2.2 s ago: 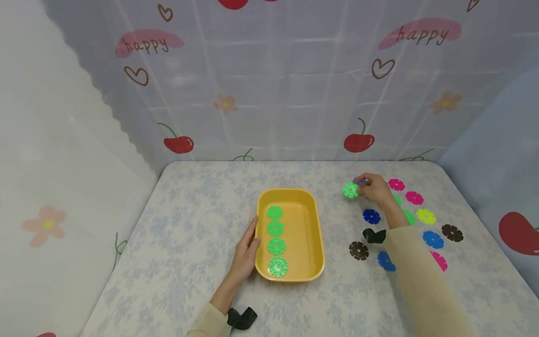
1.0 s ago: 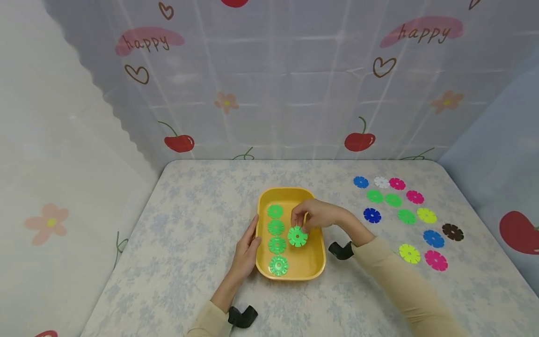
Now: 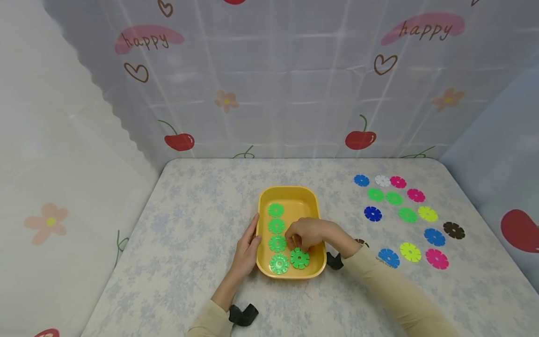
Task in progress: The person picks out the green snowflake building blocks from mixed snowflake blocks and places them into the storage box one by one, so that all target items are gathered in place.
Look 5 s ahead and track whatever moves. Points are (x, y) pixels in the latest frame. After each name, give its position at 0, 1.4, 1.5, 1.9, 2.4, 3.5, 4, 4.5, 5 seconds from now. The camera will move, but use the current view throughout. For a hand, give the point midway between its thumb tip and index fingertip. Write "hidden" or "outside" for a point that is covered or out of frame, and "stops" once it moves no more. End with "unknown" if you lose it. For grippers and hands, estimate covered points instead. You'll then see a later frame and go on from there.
green snowflake block: (376, 195) (376, 195) (376, 195) (376, 195) (376, 195) (376, 194) (375, 193) (373, 194) (363, 187)
right hand: (302, 250) (302, 240) (306, 232) (355, 189) (381, 187) (380, 194) (379, 193) (381, 191) (369, 184)

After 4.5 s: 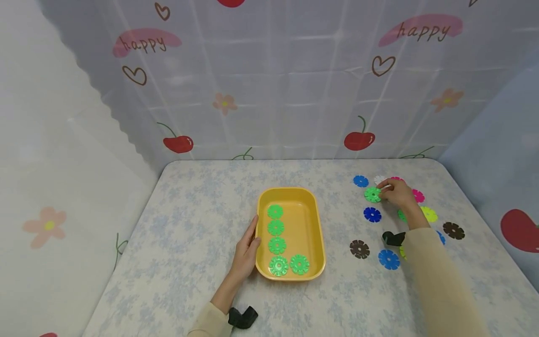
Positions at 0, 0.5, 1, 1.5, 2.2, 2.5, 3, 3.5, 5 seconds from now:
green snowflake block: (372, 195) (362, 188) (328, 196) (300, 222) (294, 239) (296, 241) stops
right hand: (381, 191) (368, 185) (333, 192) (304, 215) (297, 230) (298, 231) (299, 234) (300, 235) (387, 199)

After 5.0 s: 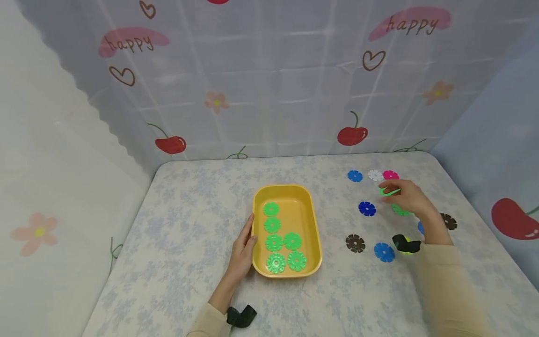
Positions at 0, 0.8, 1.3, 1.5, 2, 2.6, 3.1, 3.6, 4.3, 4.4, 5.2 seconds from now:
green snowflake block: (401, 210) (401, 208) (401, 207) (402, 207) (401, 202) (367, 193) (320, 194) (292, 208) (287, 218) (288, 219) (290, 222)
right hand: (381, 194) (406, 206) (406, 207) (407, 206) (407, 199) (375, 189) (327, 189) (296, 201) (290, 211) (290, 212) (293, 216)

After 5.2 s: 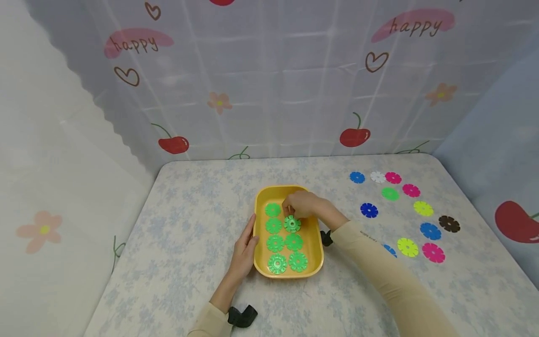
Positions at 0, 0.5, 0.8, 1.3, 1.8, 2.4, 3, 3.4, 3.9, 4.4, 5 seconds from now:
green snowflake block: (390, 194) (390, 194) (390, 194) (390, 194) (390, 194) (390, 194) (390, 192) (390, 192) (380, 185) (336, 179) (294, 194)
right hand: (294, 216) (294, 215) (292, 212) (327, 189) (390, 179) (397, 190) (395, 193) (400, 191) (388, 184) (342, 175) (299, 188)

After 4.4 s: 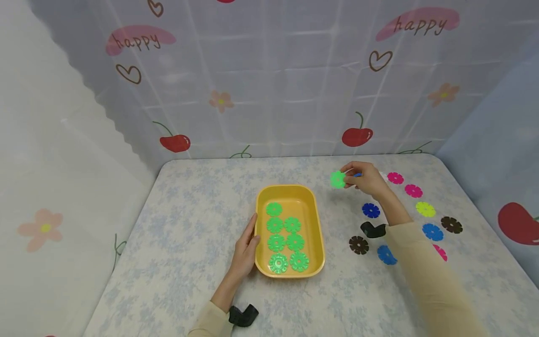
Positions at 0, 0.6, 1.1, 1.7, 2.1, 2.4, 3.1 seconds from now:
green snowflake block: (339, 179) (296, 193) (290, 202) (290, 207) stops
right hand: (344, 175) (301, 188) (292, 195) (291, 198) (291, 198) (293, 200) (302, 191)

